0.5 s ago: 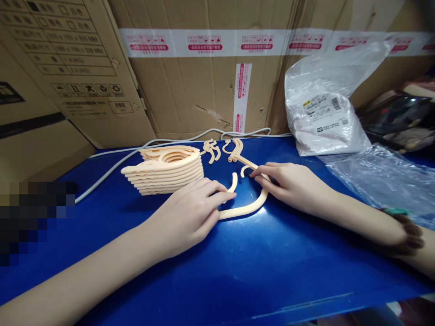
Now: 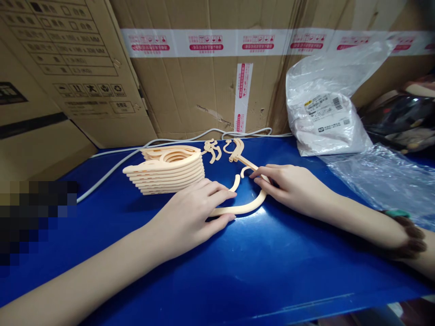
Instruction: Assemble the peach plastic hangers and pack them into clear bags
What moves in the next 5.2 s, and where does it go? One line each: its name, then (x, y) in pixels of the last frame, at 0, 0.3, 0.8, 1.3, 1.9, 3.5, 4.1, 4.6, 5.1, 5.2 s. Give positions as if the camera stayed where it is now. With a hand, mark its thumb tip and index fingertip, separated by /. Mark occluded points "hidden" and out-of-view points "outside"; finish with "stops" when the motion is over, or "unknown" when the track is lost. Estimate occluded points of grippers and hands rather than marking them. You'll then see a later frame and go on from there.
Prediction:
peach folding hanger: (250, 196) (249, 195) (250, 196) (248, 195) (237, 199) (223, 198) stops
small peach hanger end piece: (208, 146) (208, 146) (208, 146) (208, 146) (208, 146) (208, 146) (208, 146) (200, 147) (202, 140) (202, 139)
left hand: (232, 215)/(236, 199) (232, 214)/(240, 202) (229, 211)/(243, 203) (218, 203)/(234, 201) (223, 202)/(222, 204) (211, 195)/(220, 193) (225, 202)/(220, 189) (227, 207)/(229, 192) (226, 210)/(231, 195) (227, 212)/(232, 197)
right hand: (257, 180)/(251, 180) (257, 180)/(251, 179) (257, 181)/(251, 178) (258, 188)/(252, 186) (247, 214)/(254, 214) (251, 204)/(250, 204) (236, 160)/(237, 160) (195, 147)/(205, 141) unknown

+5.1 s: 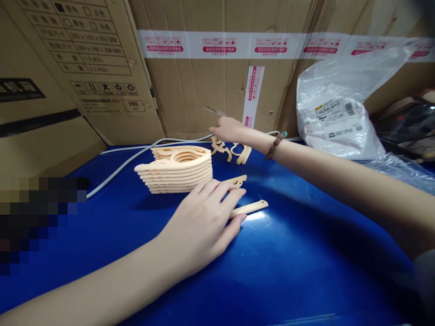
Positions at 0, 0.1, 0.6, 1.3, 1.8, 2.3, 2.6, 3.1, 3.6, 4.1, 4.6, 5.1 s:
peach folding hanger: (235, 199) (236, 199) (242, 200) (245, 196) (244, 189) (244, 189) (244, 189) (244, 190) stops
small peach hanger end piece: (213, 141) (213, 140) (226, 133) (267, 171) (272, 183) (279, 186) (280, 187) (278, 190) (278, 191) (282, 193) (284, 195) (285, 197)
left hand: (242, 214)/(246, 198) (243, 215)/(247, 200) (249, 217)/(257, 200) (258, 211)/(252, 214) (255, 199)/(251, 204) (254, 198)/(250, 205) (254, 200)/(252, 203) (255, 202)/(255, 205) (254, 202)/(255, 208) (256, 204)/(260, 204) stops

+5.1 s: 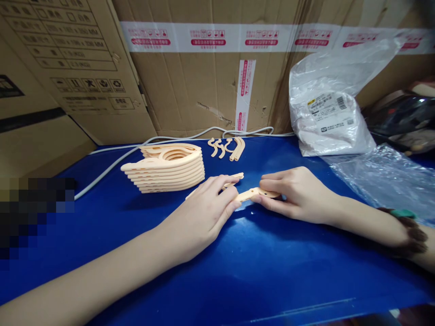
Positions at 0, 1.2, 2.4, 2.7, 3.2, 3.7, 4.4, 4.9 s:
peach folding hanger: (230, 190) (232, 192) (232, 200) (232, 199) (231, 202) (231, 207) (232, 201) (234, 200)
small peach hanger end piece: (268, 193) (270, 197) (281, 208) (279, 205) (262, 201) (245, 227) (244, 215) (247, 209)
left hand: (241, 202)/(246, 202) (241, 204)/(246, 206) (234, 195)/(236, 183) (234, 195)/(236, 183) (232, 196)/(235, 184) stops
right hand: (253, 198)/(274, 205) (255, 203)/(279, 206) (254, 224)/(267, 216) (254, 218)/(258, 208) (254, 225)/(259, 209) (253, 253)/(246, 236) (253, 230)/(243, 218) (253, 220)/(247, 210)

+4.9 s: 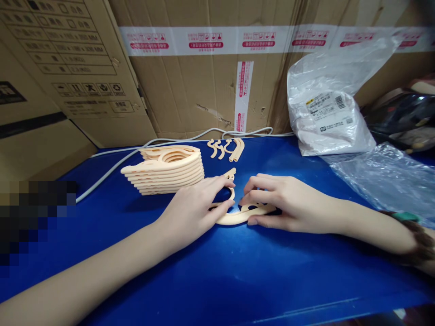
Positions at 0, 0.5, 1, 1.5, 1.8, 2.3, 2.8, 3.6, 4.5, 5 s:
peach folding hanger: (232, 201) (233, 200) (234, 200) (231, 204) (239, 199) (249, 203) (241, 210) (165, 142) (166, 150) (165, 151)
small peach hanger end piece: (246, 210) (247, 209) (242, 203) (238, 208) (245, 206) (264, 202) (252, 197) hidden hidden hidden
left hand: (231, 200)/(234, 187) (233, 201)/(236, 191) (228, 197)/(237, 191) (220, 196)/(237, 194) (220, 193)/(239, 187) (240, 217)/(241, 183) (251, 241)/(241, 185) (166, 149)/(166, 117) (166, 161)/(169, 134) (165, 161)/(169, 133)
right hand: (252, 221)/(246, 211) (253, 221)/(247, 215) (249, 209)/(246, 202) (254, 205)/(248, 201) (259, 189)/(254, 189) (255, 235)/(252, 198) (254, 228)/(242, 201) (258, 193)/(247, 195) (255, 198)/(244, 198) (255, 200)/(244, 198)

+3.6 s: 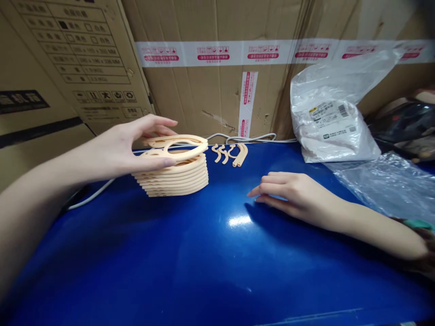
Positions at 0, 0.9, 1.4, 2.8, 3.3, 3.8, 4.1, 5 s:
peach folding hanger: (175, 148) (175, 155) (174, 156) (171, 158) stops
peach hanger hook: (230, 150) (230, 150) (230, 150) (230, 150) (229, 152) (228, 153) (236, 174) (241, 194)
curved peach hanger arm: (239, 155) (239, 155) (239, 155) (239, 155) (237, 154) (235, 153) (246, 174) (265, 205)
curved peach hanger arm: (243, 156) (243, 156) (243, 156) (243, 156) (241, 154) (239, 153) (252, 174) (271, 200)
small peach hanger end piece: (217, 153) (217, 153) (217, 153) (217, 153) (217, 153) (217, 155) (220, 178) (226, 188)
small peach hanger end piece: (224, 154) (224, 154) (224, 154) (224, 154) (224, 154) (224, 160) (232, 183) (237, 199)
left hand: (177, 155)/(178, 126) (176, 166)/(179, 140) (176, 166)/(179, 140) (234, 224)/(241, 211) (233, 223)/(240, 212) (232, 225)/(239, 213) (232, 219)/(226, 223) (229, 212)/(232, 205)
right hand: (261, 198)/(251, 200) (259, 203)/(248, 202) (258, 205)/(248, 202) (253, 170)/(256, 182) (224, 162)/(219, 155) (216, 178)/(219, 164) (233, 213)/(230, 188) (241, 180)/(244, 182)

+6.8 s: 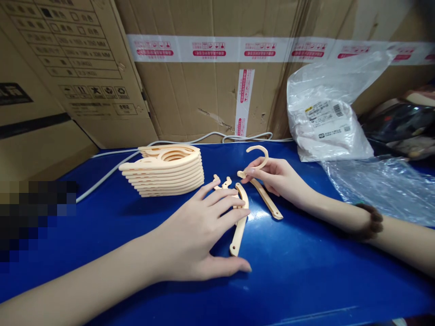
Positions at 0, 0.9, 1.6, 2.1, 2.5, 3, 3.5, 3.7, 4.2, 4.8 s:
peach hanger hook: (259, 159) (264, 155) (263, 155) (262, 156) (262, 156) (262, 159) (258, 164) (258, 164) (253, 173) (249, 172)
curved peach hanger arm: (241, 220) (232, 194) (231, 207) (232, 211) (222, 196) (219, 195) (218, 197) (219, 196) (219, 199) (217, 202)
left hand: (252, 267)/(252, 217) (225, 203)/(238, 193) (228, 219)/(237, 208) (228, 225)/(238, 215) (219, 199)/(223, 196) (214, 203)/(208, 200) (213, 208)/(207, 202) (212, 205)/(206, 205) (217, 206)/(217, 198) (219, 208)/(210, 215)
right hand: (246, 170)/(246, 175) (250, 164)/(251, 170) (250, 164)/(251, 171) (250, 165)/(251, 170) (249, 167)/(251, 172) (247, 172)/(250, 176) (247, 174)/(248, 181) (246, 174)/(247, 181) (242, 186)/(244, 191) (243, 181)/(246, 184)

